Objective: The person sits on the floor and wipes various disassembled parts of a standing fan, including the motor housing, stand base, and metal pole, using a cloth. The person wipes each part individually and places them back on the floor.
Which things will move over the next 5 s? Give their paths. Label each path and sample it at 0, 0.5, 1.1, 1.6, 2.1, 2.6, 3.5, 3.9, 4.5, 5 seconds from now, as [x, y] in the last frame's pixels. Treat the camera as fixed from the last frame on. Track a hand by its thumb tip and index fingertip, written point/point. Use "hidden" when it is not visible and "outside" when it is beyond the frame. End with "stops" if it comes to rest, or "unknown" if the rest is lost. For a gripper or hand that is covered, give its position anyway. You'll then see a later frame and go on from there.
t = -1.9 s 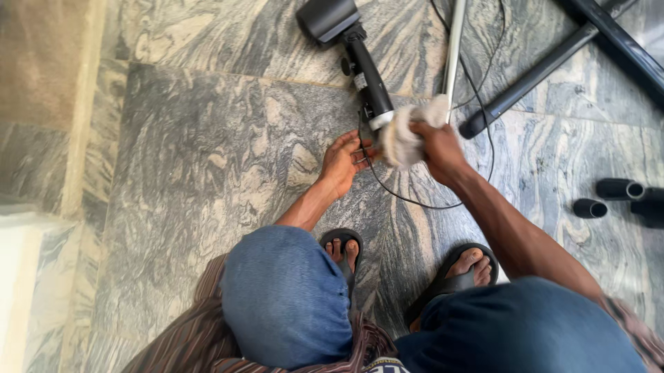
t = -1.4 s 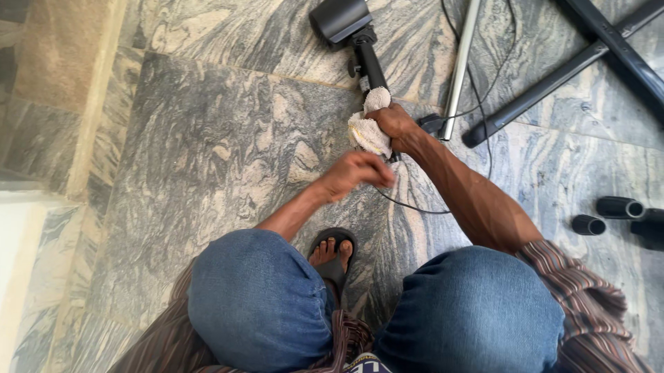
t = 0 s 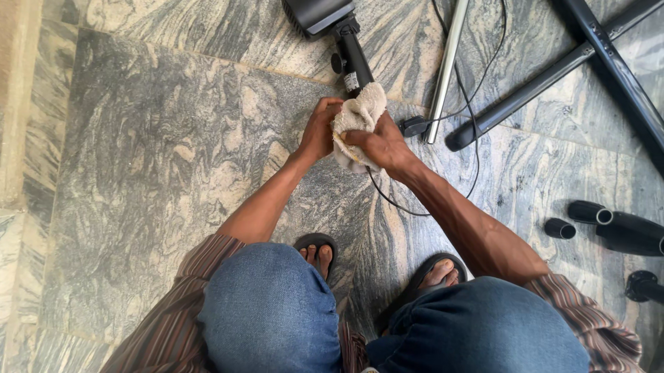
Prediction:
off-white cleaning cloth: [358, 124] [426, 144] [603, 156] [535, 105] [620, 110] [578, 92] [541, 69] [491, 56] [465, 116] [519, 124]
black fan motor housing: [349, 50] [344, 53] [332, 60] [340, 54] stops
black power cord with plug: [456, 205] [465, 223] [523, 297] hidden hidden hidden [414, 112] [196, 178] [164, 150] [184, 145]
left hand: [345, 125]/[348, 105] [346, 105]/[351, 95] [343, 106]/[342, 104] [319, 27]/[318, 36] [198, 12]/[201, 8] [352, 1]/[357, 11] [246, 59]/[248, 19] [387, 68]/[423, 75] [319, 99]/[324, 91] [396, 98]/[401, 86]
right hand: [349, 138]/[353, 112] [416, 165]/[415, 135] [583, 197]/[574, 150] [520, 126]/[515, 78] [629, 119]/[617, 82] [572, 111]/[560, 72] [549, 69]/[530, 42] [478, 60]/[483, 45] [452, 118]/[467, 103] [530, 113]/[527, 106]

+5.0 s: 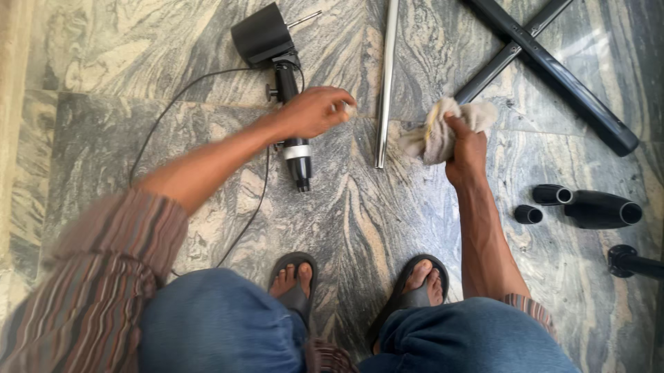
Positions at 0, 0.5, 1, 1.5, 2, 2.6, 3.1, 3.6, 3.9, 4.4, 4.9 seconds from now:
off-white cleaning cloth: [446, 130] [466, 117] outside outside [489, 56] outside [413, 113] [396, 187] [457, 189] [620, 179] outside
silver metal pole: [387, 81] [382, 52] [457, 89] [479, 100] [453, 60] [480, 68] [380, 40] [370, 65] [348, 74] [338, 85] [333, 93]
left hand: [339, 118]/[343, 108] [382, 115]/[359, 111] [413, 194]/[406, 182] [433, 227]/[424, 224] [421, 187]/[409, 162] [392, 141]/[394, 125] [381, 45]/[403, 45] [381, 94]/[371, 99] [365, 110]/[350, 106] [359, 120]/[343, 116] [363, 124]/[341, 116]
right hand: [452, 118]/[450, 113] [471, 120]/[478, 102] outside outside [464, 66]/[484, 44] outside [390, 135]/[392, 109] [374, 201]/[388, 178] [436, 188]/[437, 181] [633, 175]/[621, 166] outside

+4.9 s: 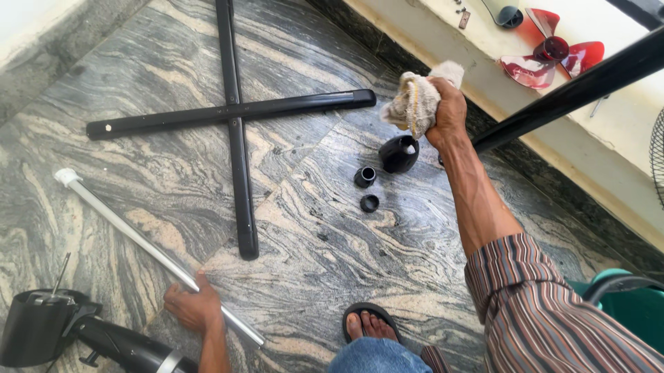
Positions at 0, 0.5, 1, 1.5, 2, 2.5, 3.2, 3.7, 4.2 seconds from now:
off-white cleaning cloth: [417, 99] [379, 25] [378, 91] [314, 350] [621, 360] [562, 305] [649, 358] [636, 361] [641, 356]
clear three-blade fan propeller: [490, 7] outside [385, 14] [299, 294] [354, 298] [423, 295] stops
left hand: [200, 274]/[176, 289] [170, 259]/[154, 261] [191, 215]/[180, 208] [303, 271]/[295, 248] [336, 275]/[331, 270] [347, 270]/[333, 261] [609, 306]/[628, 325] [619, 320]/[638, 339] [647, 321]/[620, 320]
right hand: [430, 74]/[428, 65] outside [365, 91]/[376, 49] [320, 360]/[296, 325] outside [580, 310]/[582, 296] outside outside/[660, 364] [644, 324]/[658, 325]

